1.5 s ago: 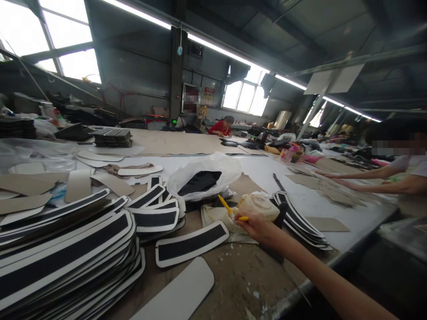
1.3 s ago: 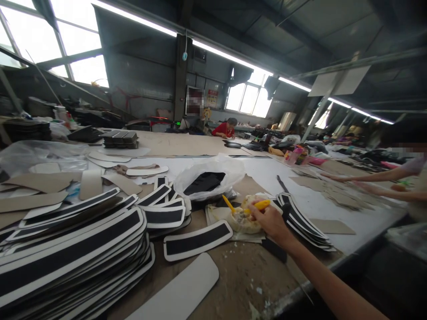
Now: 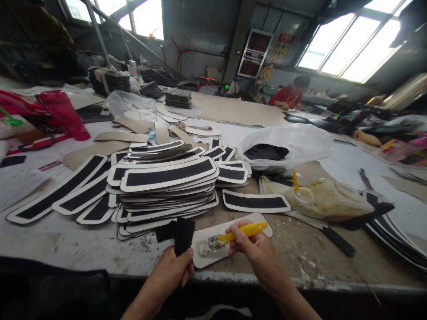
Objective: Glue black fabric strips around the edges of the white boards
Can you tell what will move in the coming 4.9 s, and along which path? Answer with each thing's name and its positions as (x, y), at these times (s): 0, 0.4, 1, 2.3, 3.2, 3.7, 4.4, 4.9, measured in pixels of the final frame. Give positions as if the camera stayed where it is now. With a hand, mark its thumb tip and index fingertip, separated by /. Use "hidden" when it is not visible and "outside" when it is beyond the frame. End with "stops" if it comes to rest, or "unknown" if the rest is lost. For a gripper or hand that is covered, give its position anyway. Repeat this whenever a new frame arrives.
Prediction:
yellow-handled glue brush: (234, 236) (281, 226) (316, 229) (261, 270) (282, 250) (213, 233) (206, 232) (279, 234)
single black fabric strip: hidden hidden hidden (219, 287) (275, 273) (228, 252) (228, 249) (231, 244)
bunch of black fabric strips: (179, 235) (181, 234) (176, 236) (182, 310) (170, 250) (174, 234) (177, 229) (177, 229)
left hand: (195, 247)/(194, 274) (197, 245)/(194, 273) (197, 245)/(190, 262) (221, 319)/outside (196, 253)/(195, 272) (191, 243)/(188, 266) (195, 238)/(190, 256) (195, 238)/(188, 261)
right hand: (236, 227)/(233, 231) (275, 220)/(274, 223) (305, 224)/(300, 223) (234, 278)/(230, 276) (268, 259)/(276, 271) (213, 241)/(215, 245) (211, 237)/(212, 239) (270, 238)/(274, 246)

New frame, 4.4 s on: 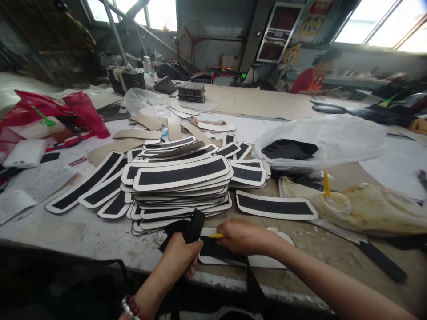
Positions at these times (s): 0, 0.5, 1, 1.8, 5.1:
yellow-handled glue brush: (217, 236) (301, 247) (289, 242) (298, 242) (361, 268)
white rounded board: (245, 247) (245, 247) (245, 247) (245, 247) (267, 263)
single black fabric strip: (240, 257) (244, 251) (240, 249) (242, 250) (268, 263)
left hand: (205, 241)/(199, 260) (204, 242)/(197, 264) (211, 241)/(202, 267) (208, 241)/(199, 268) (214, 250)/(202, 266)
right hand: (222, 242)/(223, 244) (290, 251)/(294, 261) (282, 245)/(285, 249) (294, 244)/(301, 249) (335, 263)/(329, 276)

